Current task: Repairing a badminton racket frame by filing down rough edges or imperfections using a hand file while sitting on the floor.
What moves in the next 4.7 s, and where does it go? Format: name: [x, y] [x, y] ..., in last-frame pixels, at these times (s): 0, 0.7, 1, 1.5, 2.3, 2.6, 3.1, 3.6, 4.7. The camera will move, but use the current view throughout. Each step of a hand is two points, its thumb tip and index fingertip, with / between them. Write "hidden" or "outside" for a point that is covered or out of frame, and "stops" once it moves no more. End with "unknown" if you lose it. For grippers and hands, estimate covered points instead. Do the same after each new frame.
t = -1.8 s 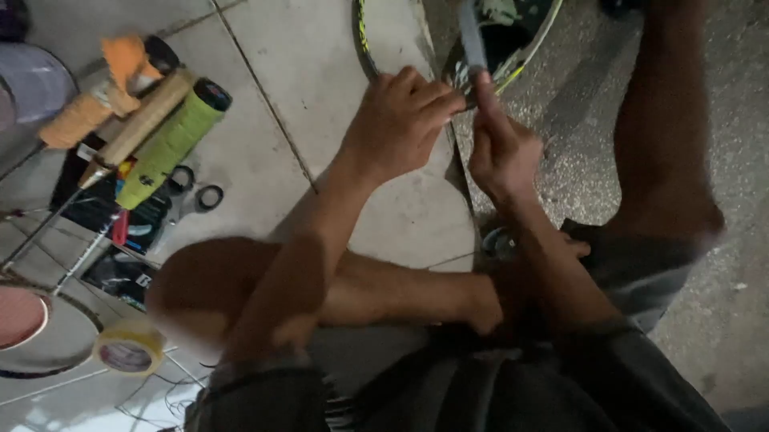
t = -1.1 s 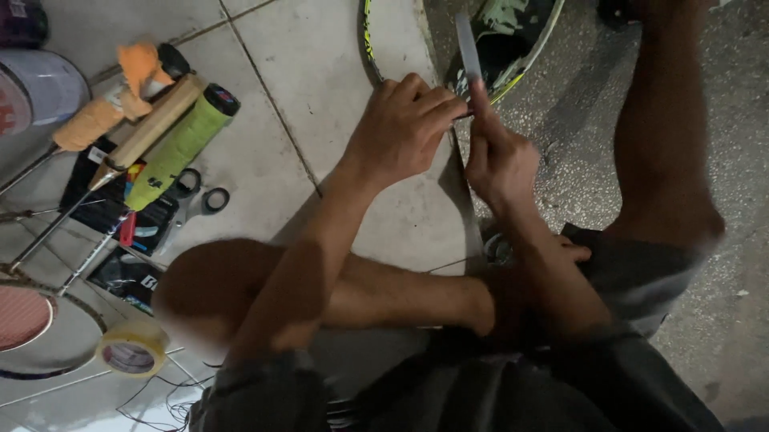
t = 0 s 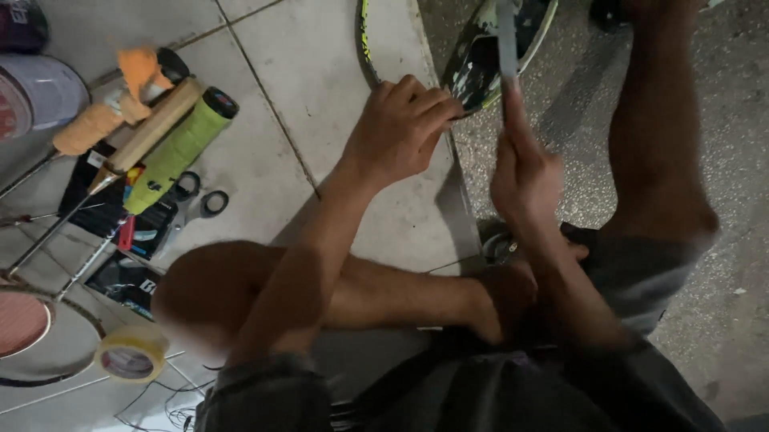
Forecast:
yellow and black badminton racket: [371, 77] [369, 75] [368, 78] [381, 94] [361, 28] [383, 63] [377, 42] [376, 38] [398, 87]
flat metal hand file: [508, 66] [494, 106] [461, 76] [586, 128] [599, 159] [527, 135] [463, 116] [439, 117] [473, 142]
left hand: [442, 121]/[459, 107] [441, 122]/[457, 108] [438, 122]/[455, 106] [403, 103]/[373, 123] [377, 14]/outside [402, 79]/[391, 68] [401, 49]/[400, 56] [404, 49]/[398, 58] [411, 91]/[403, 87]
right hand: [508, 135]/[514, 91] [498, 165]/[502, 123] [472, 132]/[468, 87] [573, 157]/[569, 138] [603, 205]/[577, 150] [534, 184]/[537, 134] [463, 168]/[470, 121] [444, 171]/[444, 127] [483, 196]/[482, 158]

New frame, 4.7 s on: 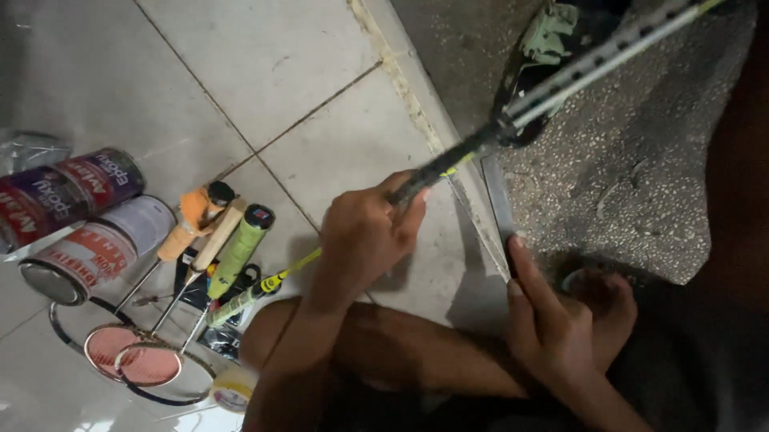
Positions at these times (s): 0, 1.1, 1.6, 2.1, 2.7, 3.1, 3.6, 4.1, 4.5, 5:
yellow and black badminton racket: [408, 190] [436, 259] [438, 280] [439, 283] [449, 293] [434, 280] [434, 280] [436, 280] [432, 273] [432, 273]
flat metal hand file: [505, 224] [529, 218] [496, 237] [485, 233] [478, 180] [490, 217] [473, 215] [436, 167] [489, 229] [460, 197]
left hand: [420, 195]/[416, 186] [437, 213]/[435, 282] [440, 245]/[444, 205] [439, 240]/[445, 204] [445, 260]/[445, 198] [437, 263]/[439, 190] [441, 252]/[436, 187] [437, 262]/[444, 187] [421, 269]/[445, 191] [434, 254]/[438, 185]
right hand: [520, 285]/[515, 244] [554, 280]/[541, 281] [531, 289]/[514, 244] [521, 281]/[503, 245] [506, 238]/[497, 196] [527, 279]/[509, 229] [510, 264]/[491, 226] [491, 223]/[460, 189] [521, 285]/[504, 241] [491, 254]/[473, 210]

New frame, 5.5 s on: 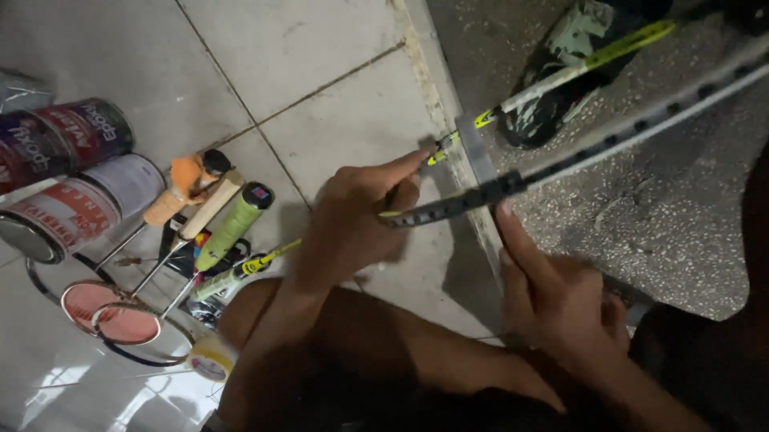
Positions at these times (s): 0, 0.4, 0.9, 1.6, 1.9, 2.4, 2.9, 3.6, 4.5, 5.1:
yellow and black badminton racket: [399, 220] [392, 227] [391, 227] [386, 196] [389, 196] [398, 198] [398, 162] [387, 140] [383, 142] [388, 159]
flat metal hand file: [488, 182] [470, 205] [430, 137] [467, 201] [447, 156] [476, 78] [538, 151] [471, 171] [458, 121] [478, 203]
left hand: [387, 208]/[431, 154] [401, 187]/[422, 154] [404, 180]/[421, 172] [402, 177]/[424, 142] [394, 177]/[433, 142] [414, 186]/[445, 165] [427, 167]/[433, 164] [423, 147]/[425, 153] [419, 141]/[424, 149] [422, 161]/[431, 163]
right hand: [513, 254]/[507, 211] [500, 271]/[487, 233] [458, 228]/[446, 161] [495, 267]/[483, 223] [477, 237]/[467, 203] [477, 142]/[501, 114] [539, 208]/[557, 150] [484, 242]/[482, 192] [471, 192]/[468, 137] [492, 266]/[492, 223]

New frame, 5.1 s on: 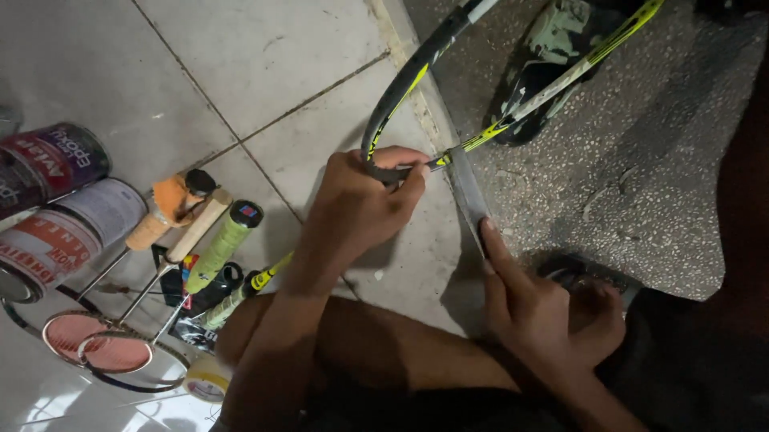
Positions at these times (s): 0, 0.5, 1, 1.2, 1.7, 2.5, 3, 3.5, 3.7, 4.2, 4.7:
yellow and black badminton racket: [384, 173] [385, 172] [392, 176] [395, 179] [408, 198] [387, 181] [388, 181] [402, 185] [409, 257] [453, 297] [450, 234]
flat metal hand file: [475, 209] [437, 111] [471, 200] [455, 161] [499, 205] [479, 205] [485, 155] [467, 122] [569, 191] [634, 230] [578, 155]
left hand: [419, 172]/[428, 174] [421, 170]/[423, 164] [423, 173]/[422, 165] [423, 170]/[411, 188] [415, 185]/[431, 175] [425, 173]/[430, 169] [418, 178]/[428, 182] [430, 181]/[418, 183] [434, 214]/[434, 195] [463, 251]/[457, 220] [561, 255]/[579, 234]
right hand: [493, 271]/[490, 228] [464, 187]/[456, 137] [491, 259]/[487, 215] [480, 231]/[471, 182] [518, 263]/[512, 211] [497, 259]/[495, 217] [495, 220]/[490, 169] [484, 190]/[476, 146] [562, 249]/[564, 191] [619, 283]/[608, 225] [665, 225]/[683, 182]

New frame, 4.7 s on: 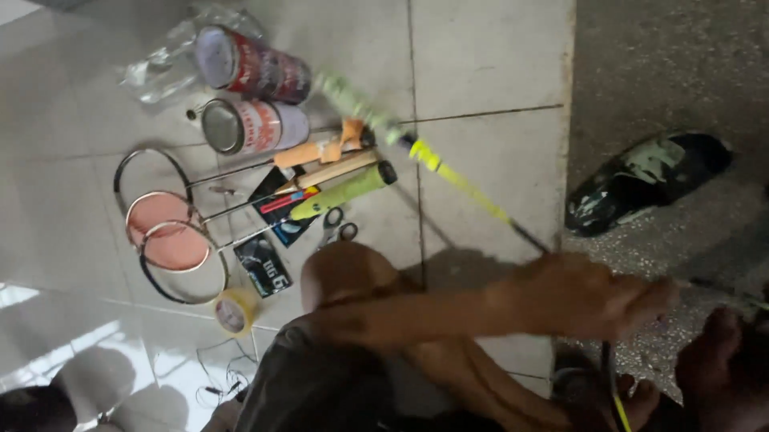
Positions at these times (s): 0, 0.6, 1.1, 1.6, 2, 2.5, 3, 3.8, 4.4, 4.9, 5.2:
yellow and black badminton racket: [547, 252] [515, 200] [516, 197] [509, 193] [505, 189] [504, 186] [498, 187] stops
flat metal hand file: [680, 228] [647, 175] [599, 247] outside [602, 227] [625, 151] [591, 155] [621, 185] [631, 184] [630, 164] [598, 174]
left hand: [641, 300]/[670, 282] [524, 202]/[576, 187] [556, 202]/[580, 184] [557, 197]/[574, 191] [565, 199]/[589, 180] [567, 196]/[586, 179] [568, 193]/[580, 180] [566, 190]/[580, 178] [573, 193]/[580, 178] [566, 190]/[579, 180] [567, 194]/[579, 179]
right hand: [735, 312]/[756, 287] [614, 195]/[629, 200] [592, 259]/[618, 240] outside [606, 282]/[606, 240] [614, 215]/[623, 172] [590, 216]/[589, 170] [614, 246]/[620, 200] [619, 238]/[632, 199] [618, 222]/[628, 183] [595, 229]/[597, 189]

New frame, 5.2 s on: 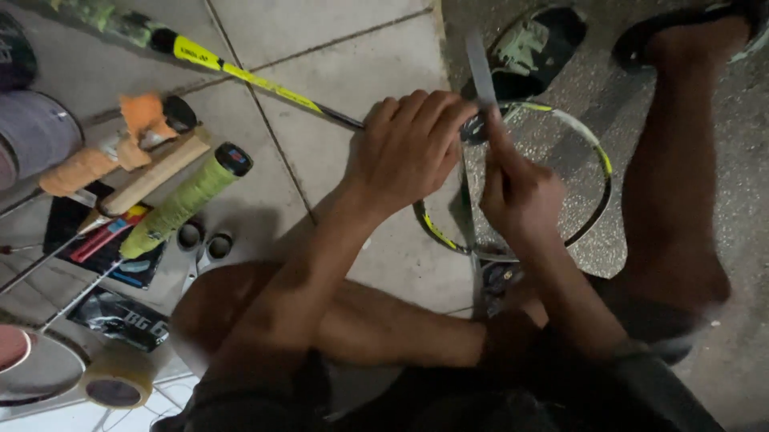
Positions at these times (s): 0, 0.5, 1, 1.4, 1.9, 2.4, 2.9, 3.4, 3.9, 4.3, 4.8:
yellow and black badminton racket: [380, 134] [380, 132] [381, 132] [381, 132] [380, 133] [382, 135] [382, 129] [374, 136] [398, 135] [417, 212] [418, 227]
flat metal hand file: [485, 94] [490, 101] [494, 116] [518, 107] [522, 60] [483, 84] [490, 89] [730, 171] [667, 178] [602, 196] [525, 218]
left hand: [459, 127]/[468, 107] [460, 127]/[472, 105] [456, 122]/[471, 103] [449, 123]/[470, 106] [460, 126]/[471, 107] [454, 123]/[468, 100] [457, 124]/[469, 100] [426, 152]/[466, 108] [461, 137]/[465, 126] [465, 226]/[483, 180] [438, 213]/[444, 189]
right hand: [494, 157]/[489, 113] [494, 162]/[491, 118] [509, 183]/[502, 132] [532, 177]/[528, 118] [506, 133]/[514, 89] [496, 136]/[497, 102] [499, 145]/[500, 114] [686, 214]/[694, 173] [611, 199]/[607, 207] [693, 230]/[654, 212] [538, 260]/[526, 223]

